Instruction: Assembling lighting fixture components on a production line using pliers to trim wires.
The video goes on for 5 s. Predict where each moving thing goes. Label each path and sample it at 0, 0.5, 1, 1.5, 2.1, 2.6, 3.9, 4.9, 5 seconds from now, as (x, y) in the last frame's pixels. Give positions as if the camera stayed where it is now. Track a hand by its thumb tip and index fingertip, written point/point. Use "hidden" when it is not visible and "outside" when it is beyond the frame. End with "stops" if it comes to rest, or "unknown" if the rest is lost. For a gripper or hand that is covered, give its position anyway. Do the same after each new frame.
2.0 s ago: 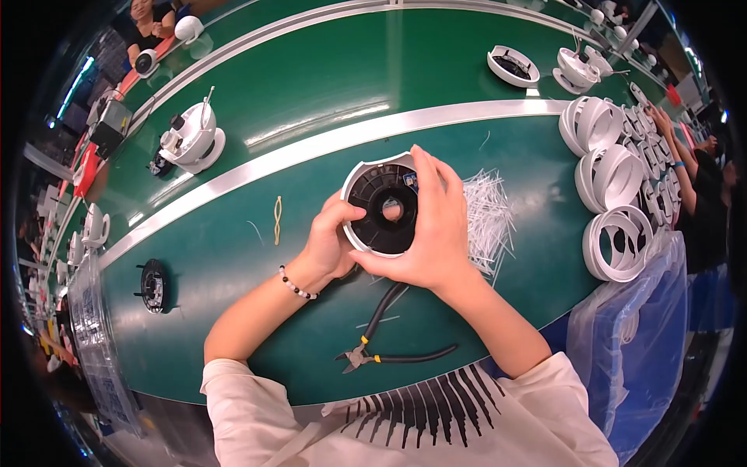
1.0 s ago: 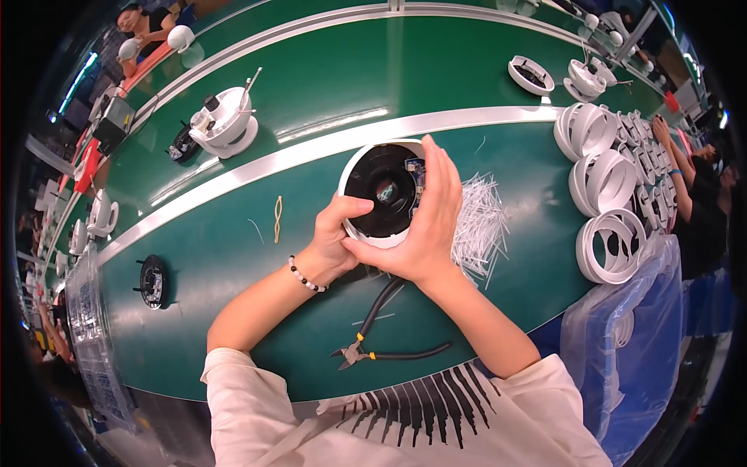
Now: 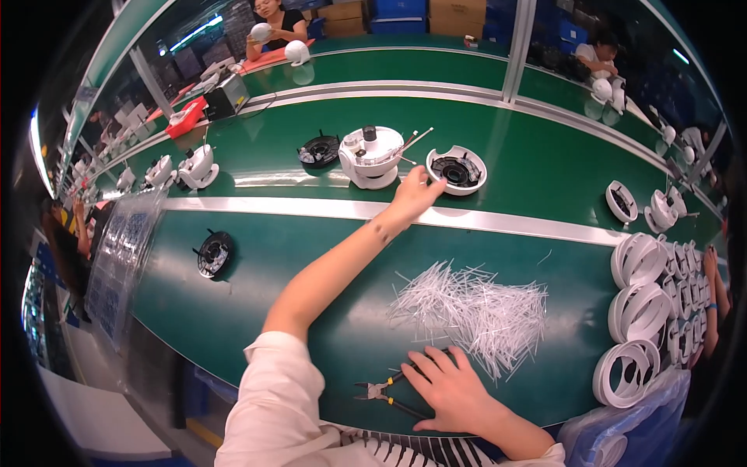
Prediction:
yellow and black cutting pliers: (389, 391) (406, 364) (485, 242) (482, 255) (471, 260) (485, 284) (375, 361) stops
black disc with circuit board: (455, 172) (573, 215) stops
white plastic ring cover: (456, 172) (575, 216) stops
white fixture housing with wires: (372, 156) (381, 152) (436, 161) (461, 190) (453, 196) (471, 153) (548, 176) stops
black disc with circuit board: (319, 152) (319, 152) (319, 152) (319, 152) (319, 152) (319, 152) (370, 182) (368, 209) (369, 211)
white plastic ring cover: (630, 371) (630, 371) (630, 371) (630, 371) (630, 371) (630, 371) (630, 371) (463, 374) (446, 373)
left hand: (442, 180)/(423, 168) (387, 172)/(341, 133) (404, 180)/(404, 147) (412, 191)/(432, 161) (403, 189)/(427, 163) (459, 175)/(439, 158) (326, 164)/(333, 155) (353, 205)/(358, 184) (362, 209)/(365, 186)
right hand: (421, 421)/(412, 366) (444, 391)/(436, 343) (523, 267)/(473, 262) (512, 274)/(474, 274) (484, 287)/(469, 278) (509, 338)/(465, 286) (540, 313)/(563, 286) (421, 406)/(412, 396) (394, 415)/(386, 402)

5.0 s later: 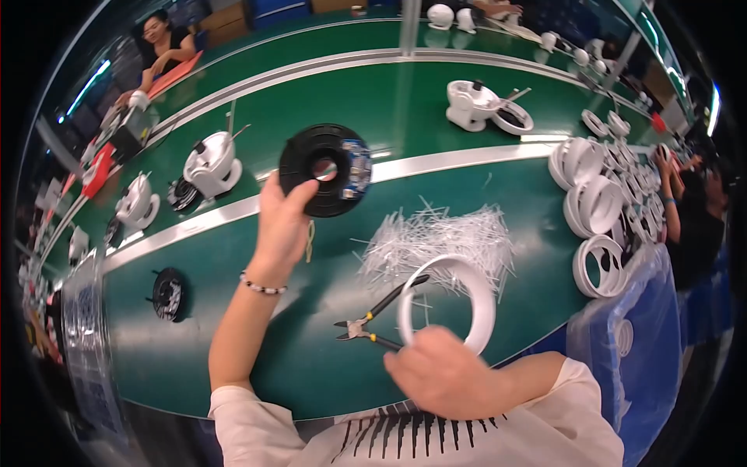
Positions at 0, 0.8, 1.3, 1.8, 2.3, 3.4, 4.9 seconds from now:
yellow and black cutting pliers: (371, 327) (371, 327) (371, 327) (371, 327) (371, 327) (388, 324) (432, 83)
black disc with circuit board: (324, 170) (363, 163) (416, 213) (378, 247) (378, 254) (485, 113) (485, 113)
white plastic ring cover: (447, 308) (408, 311) (435, 209) (389, 248) (378, 255) (485, 114) (485, 114)
white fixture housing with wires: (212, 165) (212, 165) (212, 165) (212, 165) (212, 165) (212, 165) (385, 82)
left hand: (309, 183)/(304, 161) (333, 182)/(312, 166) (380, 262)/(392, 208) (350, 210)/(390, 209) (318, 205)/(395, 212) (381, 162)/(367, 133) (383, 126)/(347, 72)
right hand: (418, 368)/(406, 357) (406, 364)/(401, 272) (409, 264)/(442, 170) (384, 307)/(419, 199) (380, 303)/(411, 197) (440, 343)/(402, 312) (477, 79)/(453, 67)

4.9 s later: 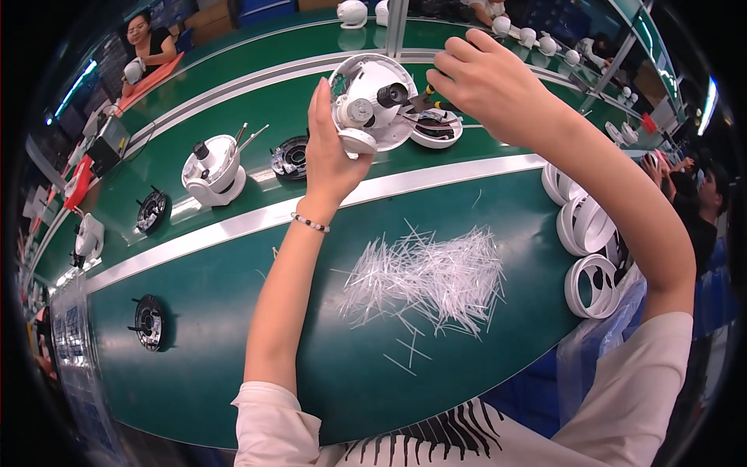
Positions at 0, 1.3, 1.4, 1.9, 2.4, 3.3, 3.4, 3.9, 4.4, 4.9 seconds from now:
yellow and black cutting pliers: (427, 96) (552, 198) (548, 195) (549, 205) (530, 305) (492, 317) (487, 324) (487, 321) (508, 251) (506, 217)
white fixture housing with wires: (371, 103) (419, 115) (448, 133) (548, 184) (488, 110) (576, 131) stops
black disc with circuit board: (292, 158) (292, 158) (292, 158) (292, 158) (292, 158) (425, 155) (428, 166) (222, 300) (210, 313) (210, 313)
white fixture housing with wires: (214, 169) (214, 169) (214, 169) (214, 169) (214, 169) (214, 169) (214, 169) (214, 169) (214, 169) (437, 135)
left hand: (369, 142)/(327, 81) (394, 150)/(363, 89) (412, 164)/(377, 101) (446, 199)/(452, 165) (439, 137)/(414, 83) (438, 146)/(406, 126) (430, 162)/(410, 139) (222, 289)/(221, 266) (385, 156)/(334, 135) (401, 162)/(392, 109)
right hand: (478, 92)/(452, 77) (535, 228)/(553, 187) (532, 229)/(536, 188) (569, 247)/(515, 198) (546, 321)/(508, 287) (517, 336)/(474, 306) (515, 339)/(470, 311) (509, 342)/(471, 302) (517, 290)/(487, 234) (519, 248)/(486, 224)

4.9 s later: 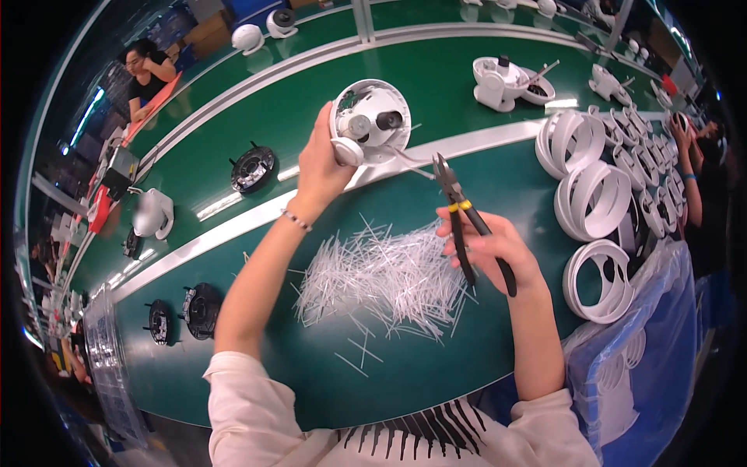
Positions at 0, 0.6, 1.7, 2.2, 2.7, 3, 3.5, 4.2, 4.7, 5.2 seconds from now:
yellow and black cutting pliers: (459, 205) (436, 220) (473, 211) (452, 217) (446, 226) (453, 225) (450, 222) (427, 236) (428, 233) (417, 274)
white fixture housing with wires: (369, 123) (399, 156) (557, 75) stops
black disc with circuit board: (253, 169) (253, 169) (253, 169) (265, 161) (171, 267) (172, 279) stops
white fixture housing with wires: (153, 215) (153, 215) (153, 215) (153, 215) (153, 215) (153, 215) (207, 164) (365, 215) (371, 224) (318, 118)
left hand: (357, 154)/(330, 104) (362, 175)/(373, 110) (363, 130)/(351, 111) (276, 175)/(268, 166) (183, 276)/(175, 270) (179, 230)/(175, 227) (236, 178)/(234, 158) (336, 242)/(335, 184) (339, 249)/(346, 193) (313, 146)/(292, 112)
right hand: (472, 244)/(442, 214) (441, 240)/(428, 237) (479, 252)/(451, 208) (464, 254)/(438, 212) (456, 261)/(434, 217) (458, 264)/(434, 217) (478, 252)/(429, 229) (454, 258)/(406, 250) (442, 257)/(414, 249) (444, 305)/(402, 285)

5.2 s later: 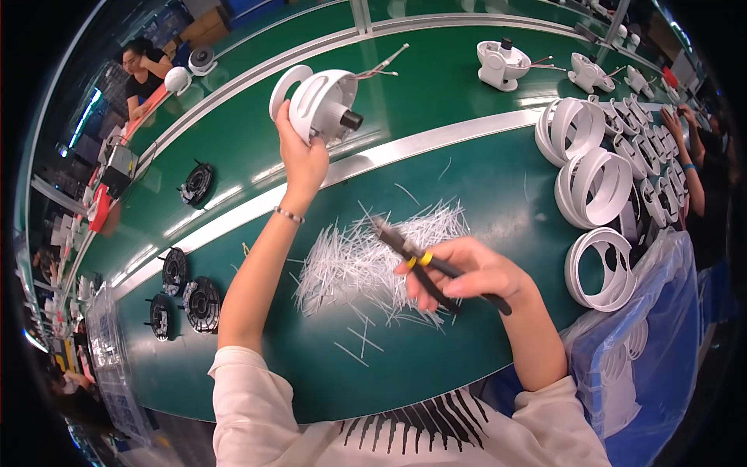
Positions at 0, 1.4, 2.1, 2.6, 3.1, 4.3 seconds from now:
yellow and black cutting pliers: (420, 260) (335, 357) stops
white fixture housing with wires: (317, 105) (500, 63) stops
black disc with circuit board: (197, 183) (197, 183) (197, 183) (197, 183) (279, 145) (288, 272)
white plastic ring cover: (603, 269) (603, 269) (603, 269) (604, 269) (334, 332) (294, 274)
right hand: (448, 292)/(405, 272) (358, 367)/(327, 345) (547, 245)/(582, 222) (585, 253)/(587, 253) (375, 379)/(362, 372) (309, 319)/(339, 208)

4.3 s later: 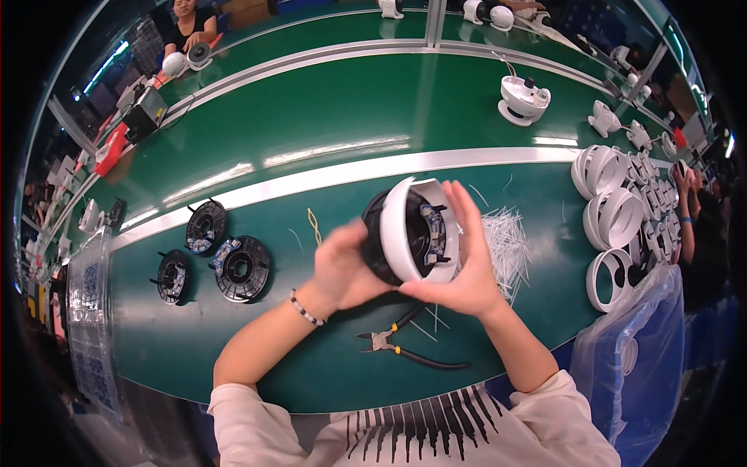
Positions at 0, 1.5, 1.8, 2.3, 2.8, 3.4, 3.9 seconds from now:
black disc with circuit board: (242, 269) (242, 269) (242, 269) (242, 269) (280, 263) (292, 239) (418, 236)
black disc with circuit board: (403, 233) (403, 150) (392, 116) (404, 118) stops
white plastic ring cover: (420, 232) (408, 150) (394, 117) (404, 119) stops
white plastic ring cover: (610, 279) (610, 279) (607, 279) (628, 260) (411, 330) (404, 331) (435, 239)
left hand: (352, 221)/(413, 211) (352, 138)/(368, 139) (357, 108)/(356, 109) (251, 222)/(256, 193) (268, 262)/(244, 245) (279, 231)/(277, 217) (395, 272)/(419, 225)
right hand: (403, 287)/(451, 187) (569, 258)/(599, 241) (596, 271)/(594, 270) (606, 283)/(611, 279) (430, 382)/(425, 364) (409, 372)/(397, 281) (412, 286)/(466, 190)

